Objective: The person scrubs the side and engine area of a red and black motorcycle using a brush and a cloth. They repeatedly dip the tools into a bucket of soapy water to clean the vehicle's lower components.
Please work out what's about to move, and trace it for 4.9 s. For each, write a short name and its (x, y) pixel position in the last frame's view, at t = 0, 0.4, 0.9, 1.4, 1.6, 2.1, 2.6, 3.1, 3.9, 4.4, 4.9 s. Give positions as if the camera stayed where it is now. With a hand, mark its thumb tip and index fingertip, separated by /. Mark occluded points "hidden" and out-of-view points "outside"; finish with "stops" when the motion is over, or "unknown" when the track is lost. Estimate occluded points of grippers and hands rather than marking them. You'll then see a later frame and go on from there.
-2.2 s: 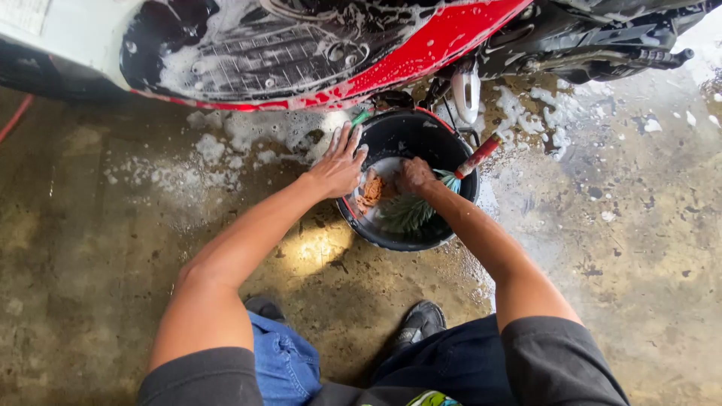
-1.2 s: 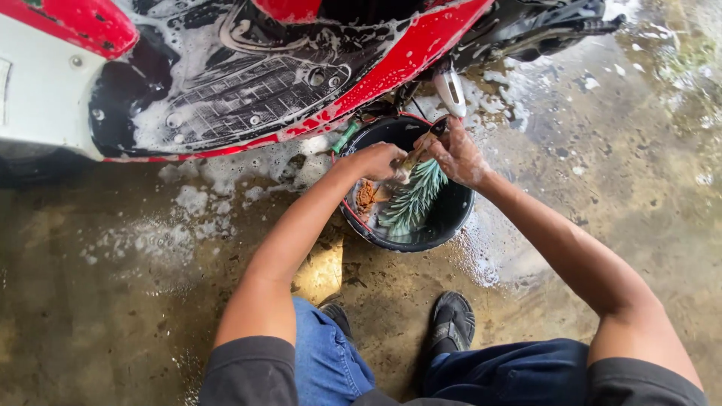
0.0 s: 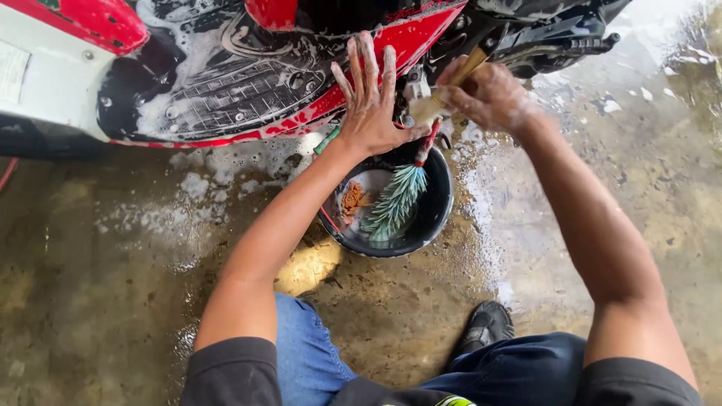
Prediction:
wooden-handled paintbrush: (453, 81) (452, 88) (452, 82) (448, 92) (436, 79) (454, 89) (464, 76) (459, 75) (461, 71) (470, 62) (470, 60)
left hand: (433, 129)/(391, 45) (428, 132)/(391, 47) (421, 136)/(390, 53) (431, 132)/(388, 51) (442, 130)/(393, 51) (443, 124)/(403, 46) (442, 103)/(402, 43) (445, 114)/(400, 37) stops
right hand: (446, 87)/(443, 85) (444, 96)/(439, 94) (439, 86)/(439, 84) (438, 90)/(434, 92) (429, 80)/(432, 81) (436, 89)/(437, 88) (453, 76)/(452, 64) (447, 80)/(442, 63) (451, 69)/(453, 50) (458, 59)/(461, 49) (460, 67)/(453, 66)

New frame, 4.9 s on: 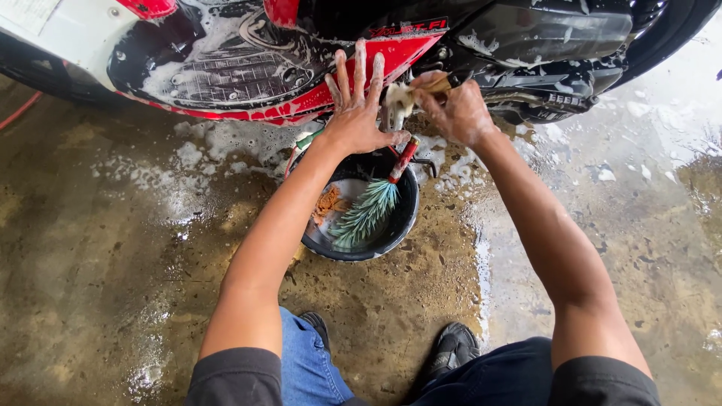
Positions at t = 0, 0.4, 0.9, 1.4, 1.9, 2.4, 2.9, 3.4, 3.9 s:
wooden-handled paintbrush: (429, 88) (429, 89) (425, 115) (422, 113) (426, 103) (439, 104) (434, 90) (424, 97) (438, 95)
left hand: (407, 137)/(378, 56) (404, 146)/(384, 56) (377, 128)/(375, 47) (366, 112)/(357, 52) (382, 129)/(358, 49) (388, 138)/(358, 50) (390, 141)/(357, 49) (392, 142)/(357, 50) (393, 133)/(357, 51)
right hand: (418, 92)/(412, 90) (420, 99)/(420, 85) (415, 124)/(411, 122) (415, 115)/(412, 115) (421, 98)/(418, 104) (421, 105)/(420, 97) (421, 82)/(421, 75) (414, 87)/(413, 75) (430, 86)/(427, 76)

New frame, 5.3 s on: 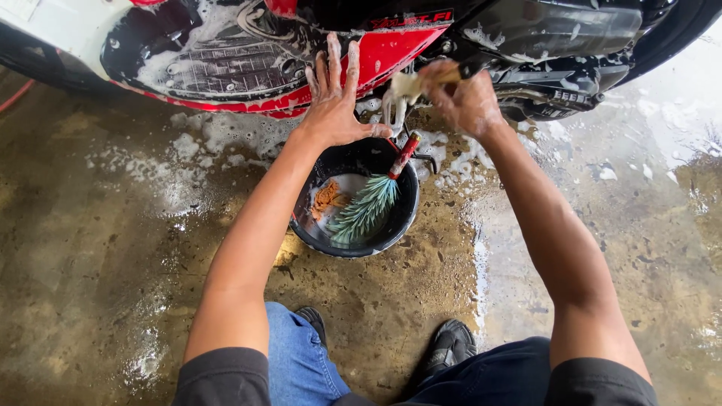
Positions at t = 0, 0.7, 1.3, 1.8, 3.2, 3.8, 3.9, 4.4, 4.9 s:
wooden-handled paintbrush: (438, 79) (436, 76) (427, 85) (425, 88) (428, 94) (428, 98) (456, 81) (436, 113) (495, 83)
silver folding footpeg: (394, 112) (394, 112) (394, 112) (394, 112) (394, 112) (394, 112) (394, 112) (405, 108) (438, 80)
left hand: (390, 133)/(354, 45) (392, 133)/(355, 47) (391, 132)/(355, 45) (391, 133)/(355, 45) (392, 140)/(357, 49) (394, 140)/(369, 54) (397, 136)/(377, 60) (416, 118)/(409, 109) (439, 81)/(439, 64)
right hand: (424, 85)/(419, 93) (430, 87)/(426, 84) (416, 91)/(411, 85) (412, 91)/(409, 84) (414, 93)/(410, 95) (420, 95)/(415, 89) (436, 79)/(434, 79) (423, 120)/(425, 115) (475, 80)/(471, 76)

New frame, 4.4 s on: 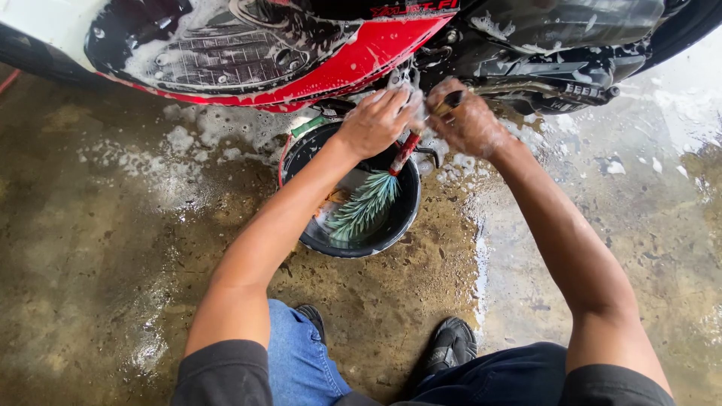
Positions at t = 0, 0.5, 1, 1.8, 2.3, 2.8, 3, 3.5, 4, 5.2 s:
wooden-handled paintbrush: (440, 108) (500, 78) (440, 107) (434, 106) (427, 111) (436, 113) (437, 108) (470, 104) (444, 106) hidden
black bucket with red handle: (351, 187) (351, 187) (351, 187) (351, 187) (351, 187) (351, 187) (351, 187) (351, 187) (351, 187) (347, 169)
silver folding footpeg: (408, 103) (443, 75) (419, 67) (414, 70) stops
left hand: (419, 114)/(412, 104) (443, 75)/(443, 58) (383, 75)/(417, 51) (386, 79)/(399, 60) (379, 79)/(385, 63) (376, 85)/(382, 67) (379, 92)/(385, 65) (378, 96)/(393, 63) (378, 97)/(392, 65) (327, 185)/(326, 179)
right hand: (426, 115)/(429, 110) (480, 75)/(476, 71) (435, 97)/(430, 89) (424, 96)/(419, 91) (424, 107)/(415, 104) (428, 101)/(425, 97) (424, 98)/(425, 90) (457, 91)/(452, 84) (443, 95)/(446, 89) (376, 193)/(385, 190)

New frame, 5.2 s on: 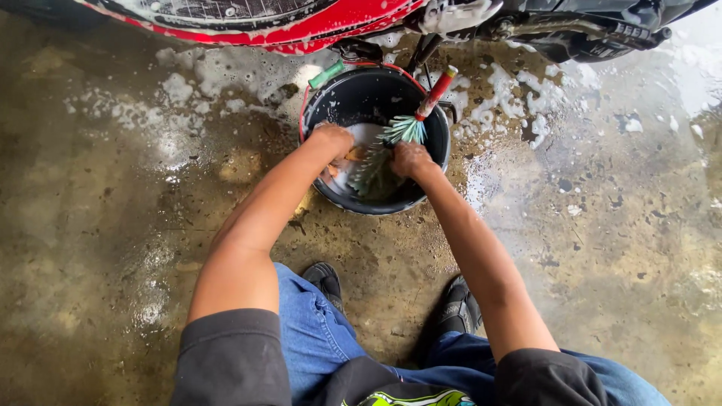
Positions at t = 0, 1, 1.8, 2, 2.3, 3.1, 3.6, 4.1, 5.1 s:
wooden-handled paintbrush: hidden hidden (489, 87) (513, 18) (511, 12) (484, 18) outside (465, 0) (463, 18)
black bucket with red handle: (375, 138) (447, 148) (511, 141) stops
left hand: (343, 154)/(341, 148) (411, 181)/(410, 169) (415, 108)/(424, 93) (415, 61)/(422, 40) (402, 22)/outside (428, 22)/outside (420, 15)/outside (400, 18)/outside (383, 33)/outside
right hand: (394, 164)/(403, 160) (464, 165)/(472, 164) (489, 100)/(492, 102) (498, 22)/(507, 11) (498, 24)/(498, 9) (491, 21)/outside (485, 3)/outside (485, 15)/outside (484, 25)/outside

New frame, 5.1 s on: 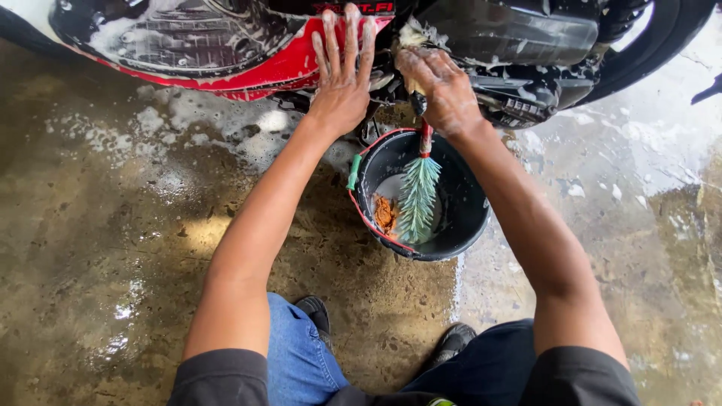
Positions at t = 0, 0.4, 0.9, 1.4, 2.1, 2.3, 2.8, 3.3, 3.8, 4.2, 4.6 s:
wooden-handled paintbrush: (413, 73) (440, 88) (416, 106) (415, 102) (429, 108) (411, 101) (406, 105) (425, 103) (428, 105) (407, 106) (427, 113)
left hand: (350, 80)/(371, 24) (361, 77)/(372, 22) (375, 103)/(366, 51) (380, 108)/(362, 49) (377, 106)/(364, 49) stops
right hand: (433, 81)/(403, 48) (441, 102)/(434, 69) (417, 97)/(418, 81) (409, 99)/(415, 81) (414, 98)/(422, 83) (402, 102)/(408, 86) (404, 102)/(408, 86) (410, 98)/(418, 80) (411, 97)/(416, 83) (402, 104)/(406, 87) (415, 102)/(421, 84)

